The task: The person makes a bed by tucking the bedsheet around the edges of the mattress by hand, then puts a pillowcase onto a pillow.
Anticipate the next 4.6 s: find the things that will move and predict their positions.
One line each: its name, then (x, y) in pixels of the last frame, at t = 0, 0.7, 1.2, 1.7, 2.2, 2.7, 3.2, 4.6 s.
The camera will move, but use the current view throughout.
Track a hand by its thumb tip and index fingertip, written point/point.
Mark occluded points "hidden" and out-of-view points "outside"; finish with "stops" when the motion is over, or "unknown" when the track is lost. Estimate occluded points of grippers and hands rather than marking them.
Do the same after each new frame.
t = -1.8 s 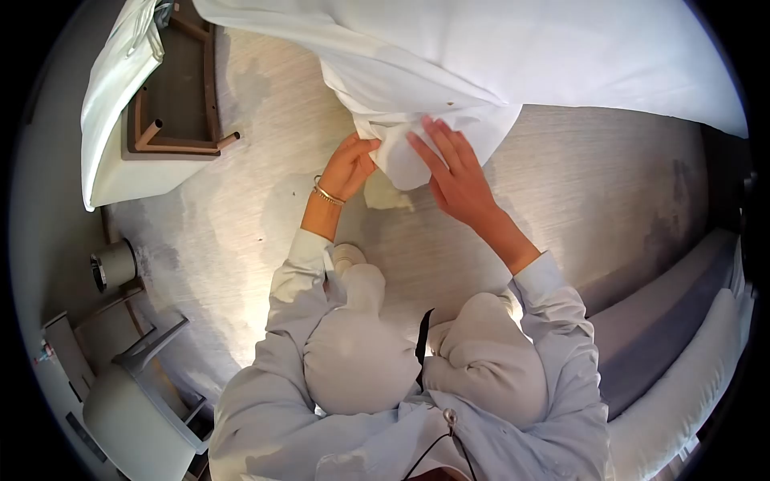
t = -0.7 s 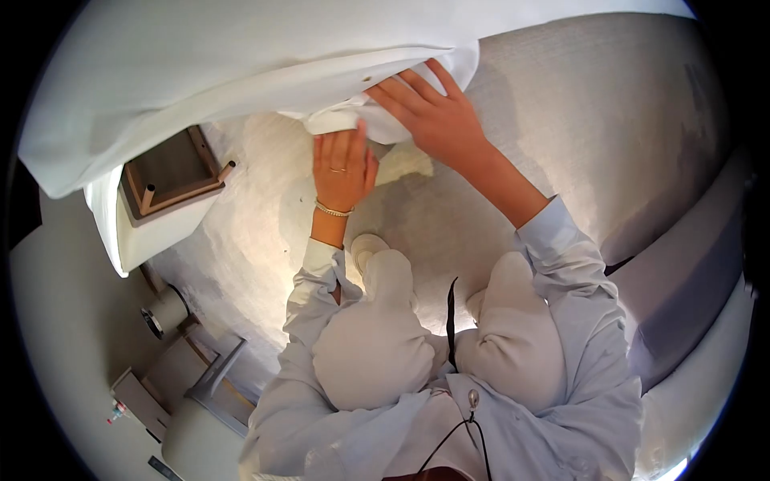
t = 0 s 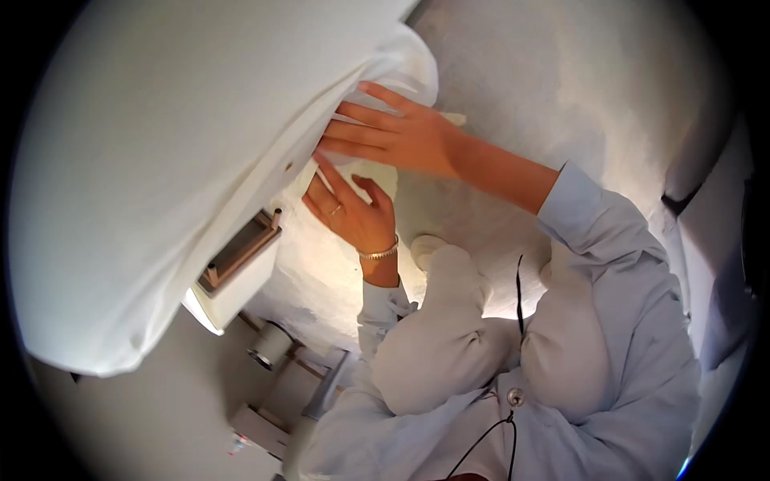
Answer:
white bedsheet: (192, 132) (202, 92) (212, 77) (188, 118) (221, 121) (206, 149) (209, 146) (190, 114)
left hand: (355, 178)/(315, 153) (360, 171)/(326, 135) (359, 160)/(335, 125) (350, 194)/(339, 165) (393, 178)/(365, 157) (373, 145)/(368, 118) (379, 200)/(328, 188) (437, 153)/(399, 110)
right hand: (374, 139)/(321, 142) (388, 110)/(364, 109) (395, 97)/(367, 90) (435, 93)/(390, 89) (438, 86)/(431, 60) (442, 129)/(432, 107) (424, 102)/(381, 90) (426, 124)/(379, 92)

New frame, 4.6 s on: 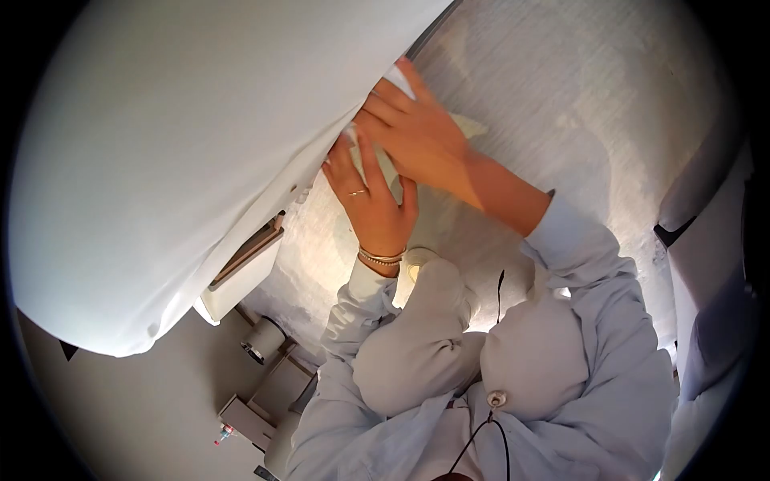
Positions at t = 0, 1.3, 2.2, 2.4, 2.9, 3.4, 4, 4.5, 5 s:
white bedsheet: (192, 132) (198, 149) (210, 113) (182, 158) (255, 135) (287, 76) (230, 82) (219, 118) (199, 105)
left hand: (403, 168)/(365, 132) (376, 172)/(341, 144) (373, 134)/(332, 117) (354, 153)/(309, 127) (309, 188)/(309, 166) (272, 195)/(283, 166) (267, 194)/(282, 174) (283, 232)/(251, 231) (288, 219)/(267, 210)
right hand: (396, 141)/(351, 114) (409, 136)/(361, 118) (378, 128)/(352, 117) (371, 150)/(333, 131) (354, 162)/(337, 144) (358, 144)/(326, 146) (325, 201)/(288, 214) (332, 187)/(289, 193) (319, 193)/(282, 190)

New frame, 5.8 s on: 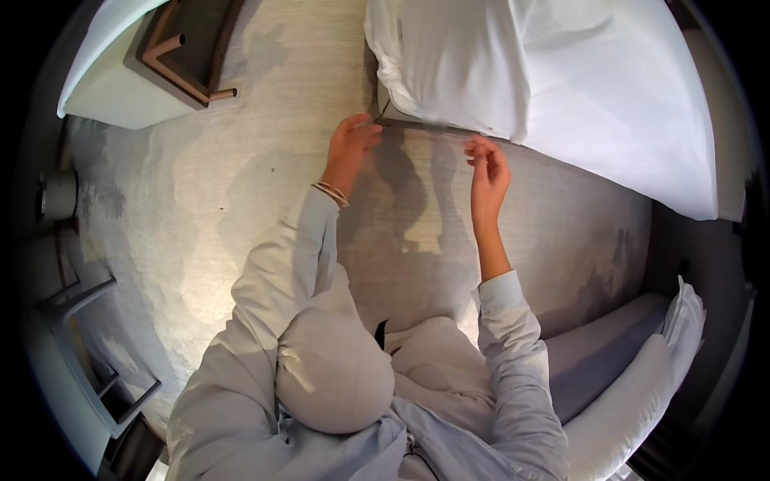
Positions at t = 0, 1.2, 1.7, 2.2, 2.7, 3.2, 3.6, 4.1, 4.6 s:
white bedsheet: (553, 78) (539, 61) (552, 77) (550, 73) (592, 36) stops
left hand: (372, 132)/(363, 114) (455, 123)/(457, 106) (434, 142)/(447, 120) (449, 129)/(453, 116) (422, 186)/(463, 194) (668, 68)/(681, 32) (712, 182)/(705, 152) unknown
right hand: (476, 157)/(476, 137) (455, 142)/(469, 111) (466, 164)/(477, 127) (441, 141)/(449, 134) (531, 197)/(528, 143) unknown

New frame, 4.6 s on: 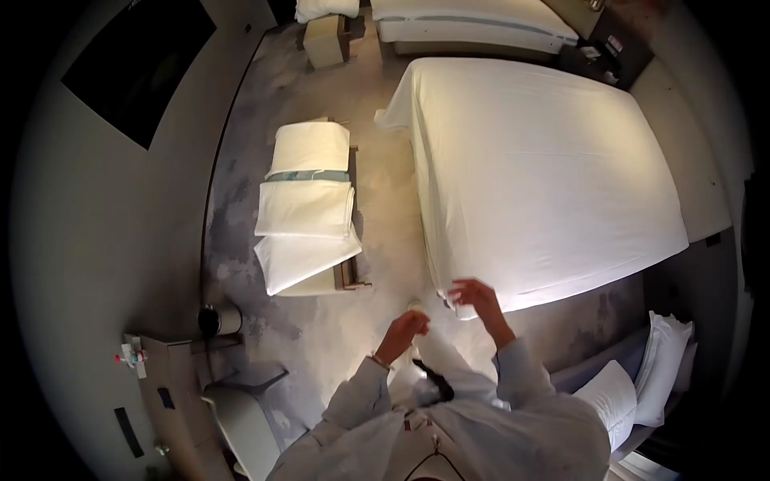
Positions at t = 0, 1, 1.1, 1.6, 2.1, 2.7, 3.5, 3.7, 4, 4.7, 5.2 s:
white bedsheet: (535, 180) (513, 190) (510, 198) (510, 192) (512, 170) (512, 170) (512, 170) (512, 170) (512, 170) (512, 170) (646, 233)
mattress: (535, 180) (513, 190) (510, 198) (510, 192) (512, 170) (512, 170) (512, 170) (512, 170) (512, 170) (512, 170) (646, 233)
left hand: (421, 320)/(427, 323) (447, 243)/(448, 252) (448, 242)/(448, 252) (461, 234)/(458, 244) (516, 246)/(515, 252) (595, 333)/(592, 338) (650, 265)/(649, 266) (672, 258)/(671, 259) (681, 257)/(680, 258) (672, 255)/(675, 257) (671, 270)/(670, 272)
right hand: (464, 291)/(455, 282) (500, 294)/(499, 314) (496, 291)/(490, 315) (480, 298)/(481, 320) (512, 283)/(512, 278) (592, 405)/(594, 397) (659, 345)/(658, 340) (685, 325)/(685, 322) (699, 306)/(698, 305) (698, 266)/(696, 265) (677, 267)/(674, 268)

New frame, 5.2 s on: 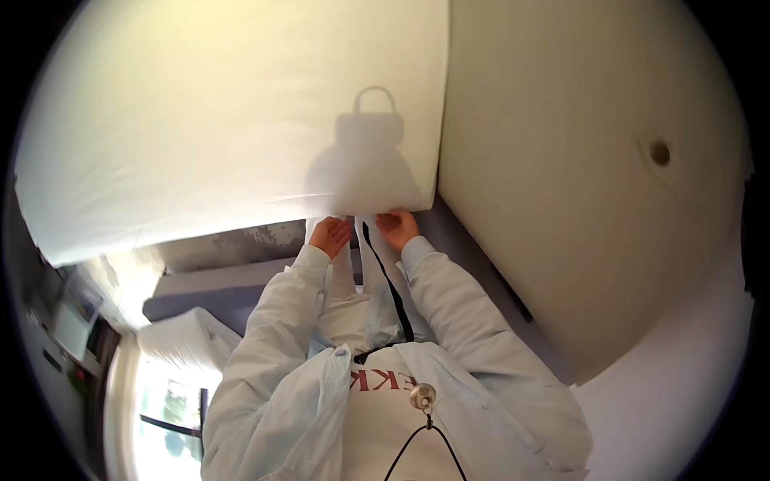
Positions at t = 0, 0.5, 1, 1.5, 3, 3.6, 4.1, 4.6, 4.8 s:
white bedsheet: (241, 108) (317, 123) (346, 84) (103, 54) stops
mattress: (241, 108) (317, 123) (346, 84) (106, 54) (106, 54) (106, 54) (30, 179) hidden hidden
left hand: (334, 218)/(342, 218) (342, 216)/(344, 215) (350, 204)/(354, 197) (323, 239)/(328, 224) (90, 341)/(84, 327) (56, 310)/(55, 299) (50, 283)/(52, 265) (46, 285)/(46, 271) (48, 288)/(48, 276)
right hand: (391, 212)/(389, 208) (403, 210)/(397, 204) (409, 189)/(403, 186) (394, 206)/(390, 197) (58, 285)/(55, 282) (38, 298)/(38, 296) (48, 251)/(50, 247) (42, 251)/(44, 247) (48, 247)/(49, 243)

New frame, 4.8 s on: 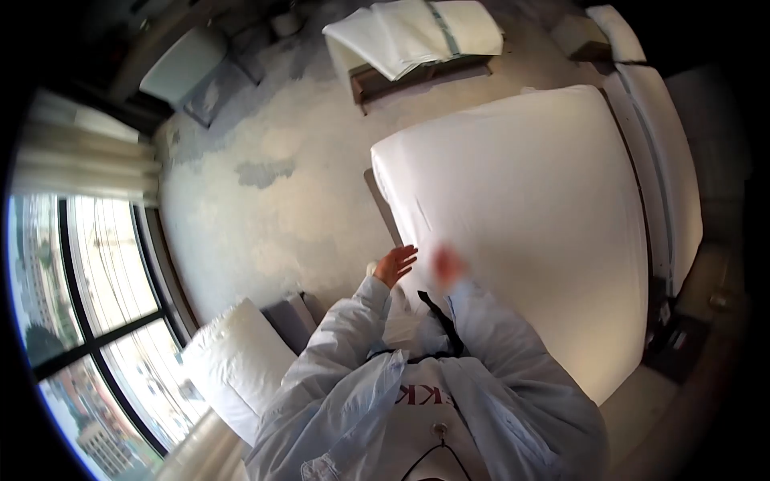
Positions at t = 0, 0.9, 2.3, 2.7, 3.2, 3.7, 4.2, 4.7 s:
white bedsheet: (529, 222) (529, 222) (529, 222) (549, 409) (548, 414) (515, 248) stops
mattress: (529, 222) (555, 333) (550, 398) (550, 412) (549, 415) (515, 248) stops
left hand: (399, 246)/(413, 246) (473, 352)/(475, 344) (491, 438)/(486, 436) (490, 456)/(486, 455) (495, 458)/(494, 459) (497, 453)/(495, 450) (530, 458)/(530, 457) (382, 420)/(385, 424)
right hand: (444, 250)/(441, 243) (489, 408)/(488, 397) (480, 463)/(481, 460) (494, 464)/(493, 461) (491, 463)/(491, 461) (486, 461)/(484, 457) (531, 472)/(533, 464) (526, 439)/(528, 425)

